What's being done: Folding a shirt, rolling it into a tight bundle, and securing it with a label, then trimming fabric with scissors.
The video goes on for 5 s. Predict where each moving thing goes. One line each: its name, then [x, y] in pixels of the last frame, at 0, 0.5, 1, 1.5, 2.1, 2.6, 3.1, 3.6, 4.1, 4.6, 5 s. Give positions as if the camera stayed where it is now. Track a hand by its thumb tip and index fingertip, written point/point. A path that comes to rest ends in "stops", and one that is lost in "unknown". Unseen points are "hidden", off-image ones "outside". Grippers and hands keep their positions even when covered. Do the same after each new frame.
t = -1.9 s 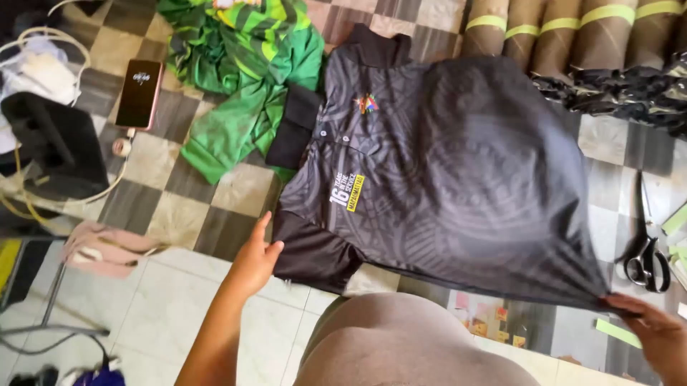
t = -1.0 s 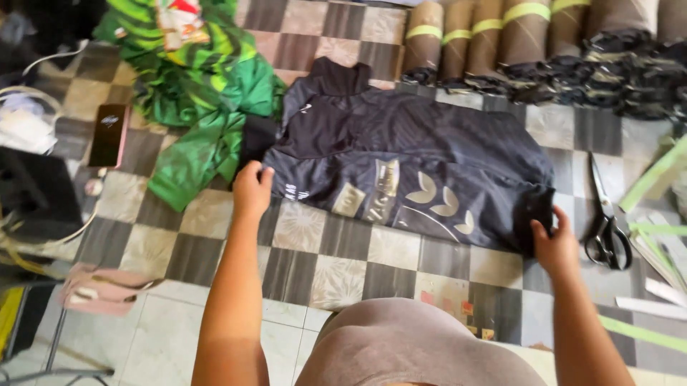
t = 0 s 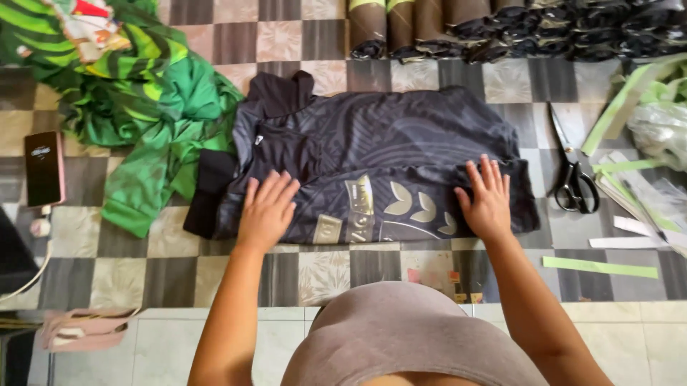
dark patterned polo shirt: [365, 166] [362, 170] [367, 165] [358, 156] [360, 157] [380, 163] [375, 150] [380, 189] [386, 195] [377, 194] [371, 194]
left hand: [291, 204]/[297, 183] [243, 178]/[234, 158] [254, 137]/[249, 128] [250, 206]/[263, 197] [267, 124]/[258, 103] [244, 85]/[234, 80] [230, 86]/[227, 78] [230, 221]/[238, 212] [253, 205]/[248, 212] [245, 206]/[234, 187] [286, 189]/[267, 166]
right hand: [457, 191]/[469, 164] [437, 167]/[441, 151] [313, 156]/[319, 146] [333, 205]/[315, 200] [470, 105]/[477, 86] [464, 98]/[470, 97] [537, 96]/[529, 82] [553, 191]/[527, 183] [307, 193]/[301, 167] [321, 199]/[311, 192] [443, 180]/[455, 158]

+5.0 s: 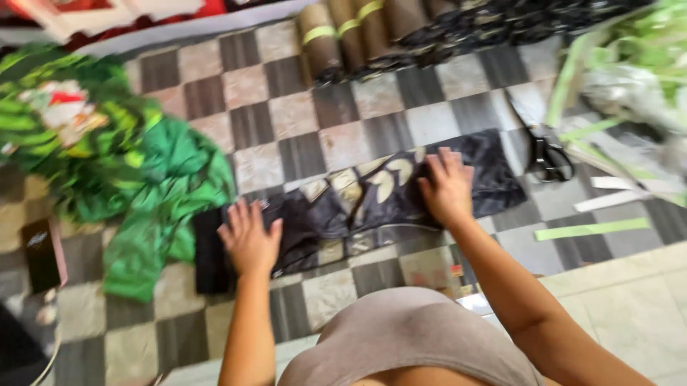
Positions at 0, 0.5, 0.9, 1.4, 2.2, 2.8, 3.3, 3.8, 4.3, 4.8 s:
dark patterned polo shirt: [360, 209] [358, 208] [403, 211] [344, 230] [319, 240] [325, 233] [322, 237] [343, 238] [423, 119] [415, 174]
left hand: [278, 222]/[256, 205] [326, 229]/[315, 200] [362, 243]/[349, 210] [337, 231]/[323, 214] [253, 240]/[247, 210] [258, 218]/[245, 198] [265, 266]/[237, 266] [289, 262]/[275, 261] [381, 90]/[366, 75] [378, 253]/[396, 241]
right hand: [424, 180]/[430, 157] [483, 170]/[518, 154] [536, 138]/[547, 146] [396, 239]/[376, 210] [361, 210]/[353, 184] [363, 196]/[358, 178] [275, 223]/[273, 195] [302, 231]/[296, 215] [462, 76]/[474, 41] [470, 238]/[459, 232]

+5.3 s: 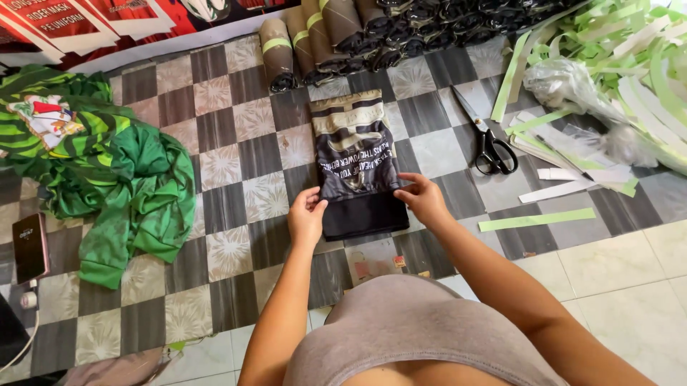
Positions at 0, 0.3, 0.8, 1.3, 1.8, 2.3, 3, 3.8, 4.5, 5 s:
dark patterned polo shirt: [357, 166] [359, 164] [357, 154] [359, 151] [355, 160] [337, 198] [323, 198] [319, 188] [327, 204] [339, 205]
left hand: [325, 203]/[317, 189] [323, 205]/[316, 192] [390, 218]/[392, 191] [344, 241]/[347, 214] [326, 217]/[327, 212] [295, 235]/[296, 222] [303, 252]/[314, 236] [310, 228]/[319, 216] [304, 202]/[300, 194] [326, 239]/[334, 207]
right hand: [397, 195]/[399, 177] [399, 193]/[408, 185] [372, 92]/[377, 97] [389, 212]/[380, 194] [389, 230]/[380, 207] [362, 241]/[367, 237] [339, 256]/[340, 240] [316, 235]/[329, 221] [337, 211]/[349, 211] [362, 203]/[374, 205]

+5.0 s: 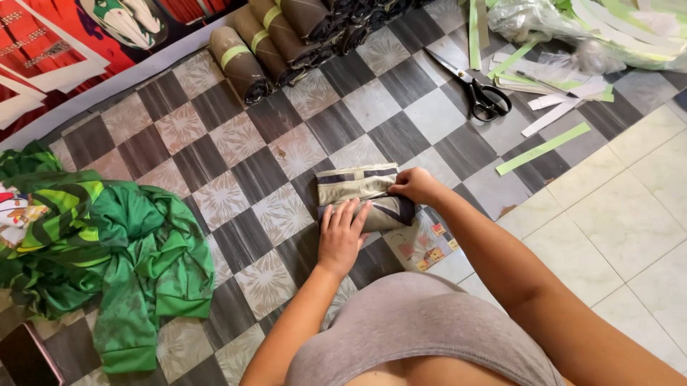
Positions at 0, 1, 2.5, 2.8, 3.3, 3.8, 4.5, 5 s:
dark patterned polo shirt: [365, 199] [369, 201] [369, 203] [375, 204] [375, 212] [375, 211] [374, 210] [379, 215]
light green paper strip: [543, 148] [543, 148] [504, 163] [420, 209] [393, 214] [380, 212] stops
left hand: [366, 236]/[369, 202] [376, 223]/[363, 201] [356, 198]/[356, 183] [365, 200]/[360, 188] [364, 205]/[359, 200] [370, 200]/[361, 210] [367, 204]/[355, 207] [378, 210]/[363, 212]
right hand: [384, 190]/[394, 189] [387, 210]/[379, 194] [541, 153]/[535, 152] [406, 191]/[409, 190] [378, 213]/[379, 203] [401, 221]/[398, 212] [399, 213]/[398, 212] [399, 212]/[398, 215]

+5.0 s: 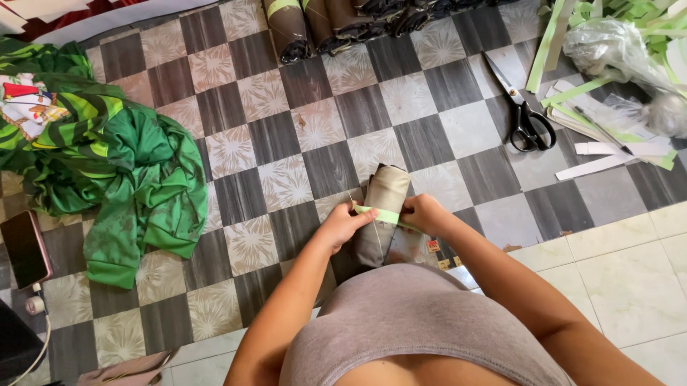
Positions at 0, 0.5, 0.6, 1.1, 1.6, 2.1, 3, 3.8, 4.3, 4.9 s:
dark patterned polo shirt: [380, 217] [398, 214] [399, 219] [390, 226] [386, 225] [389, 223] [388, 205] stops
light green paper strip: [383, 216] [364, 223] [372, 229] [384, 213] [387, 222] [386, 209] [387, 195] [386, 201] stops
left hand: [379, 212]/[366, 209] [385, 247]/[376, 207] [388, 248]/[389, 211] [384, 237]/[397, 222] [385, 236]/[394, 226] [389, 239]/[395, 210] [385, 208]/[390, 199] [383, 218]/[387, 204] [386, 218]/[382, 216] [384, 218]/[388, 207]
right hand: [401, 220]/[400, 222] [398, 214]/[390, 203] [398, 212]/[387, 196] [394, 206]/[391, 203] [387, 207]/[388, 203] [394, 216]/[395, 217] [389, 215]/[393, 216] [393, 204]/[393, 205] [395, 209]/[394, 195] [399, 208]/[399, 211]

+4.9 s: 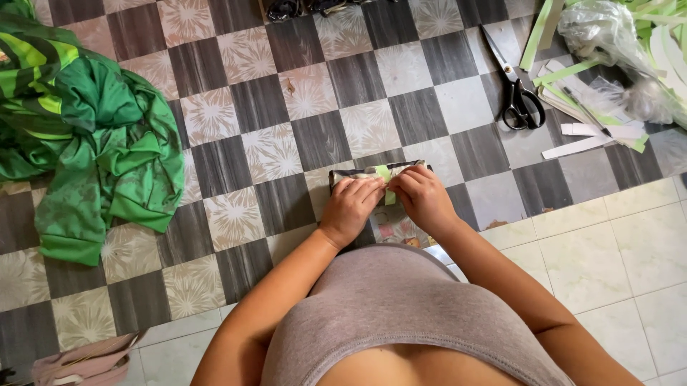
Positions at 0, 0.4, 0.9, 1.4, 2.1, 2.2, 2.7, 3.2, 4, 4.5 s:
dark patterned polo shirt: [380, 183] [379, 185] [379, 186] [380, 186] [335, 215] [324, 220] [228, 228] [188, 233] [176, 231] [151, 254]
light green paper strip: [386, 182] [386, 184] [387, 184] [388, 188] [339, 211] [330, 215] [225, 231] [188, 233] [177, 232] [147, 258]
left hand: [379, 195]/[384, 184] [382, 194]/[382, 188] [376, 193]/[381, 187] [372, 208]/[387, 171] [337, 232]/[330, 214] [330, 238]/[321, 217] [231, 252]/[212, 235] [196, 251]/[173, 236] [190, 254]/[166, 240] [174, 280]/[145, 264]
right hand: [394, 186]/[394, 189] [392, 185]/[393, 188] [393, 186]/[396, 175] [389, 181]/[391, 162] [342, 208]/[340, 192] [334, 209]/[332, 194] [226, 356]/[224, 356] outside/[64, 378] outside [152, 262]/[167, 268]

